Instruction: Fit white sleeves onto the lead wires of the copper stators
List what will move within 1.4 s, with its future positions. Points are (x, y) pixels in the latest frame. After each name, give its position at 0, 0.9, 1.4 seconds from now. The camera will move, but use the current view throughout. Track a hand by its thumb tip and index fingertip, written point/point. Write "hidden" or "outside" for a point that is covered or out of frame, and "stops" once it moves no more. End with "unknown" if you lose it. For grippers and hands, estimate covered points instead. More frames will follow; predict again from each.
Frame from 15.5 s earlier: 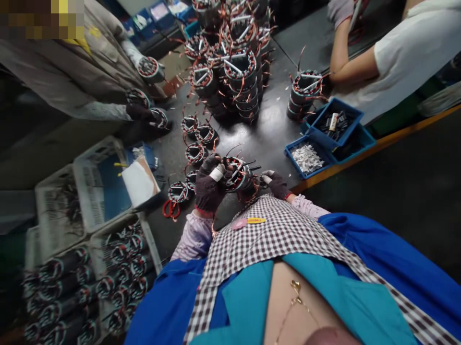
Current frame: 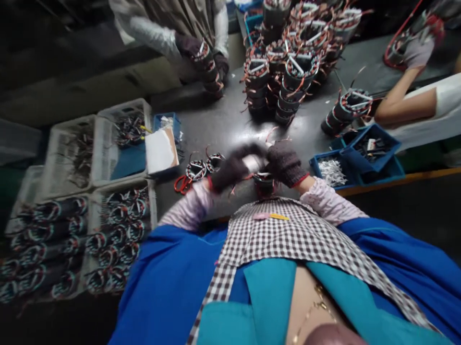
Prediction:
copper stator with red lead wires: (264, 172) (267, 167) (269, 164)
left hand: (244, 151)/(251, 149) (275, 182)/(277, 170) (275, 185)/(273, 180)
right hand: (264, 159)/(264, 158) (279, 144)/(280, 141) (297, 140)/(303, 138)

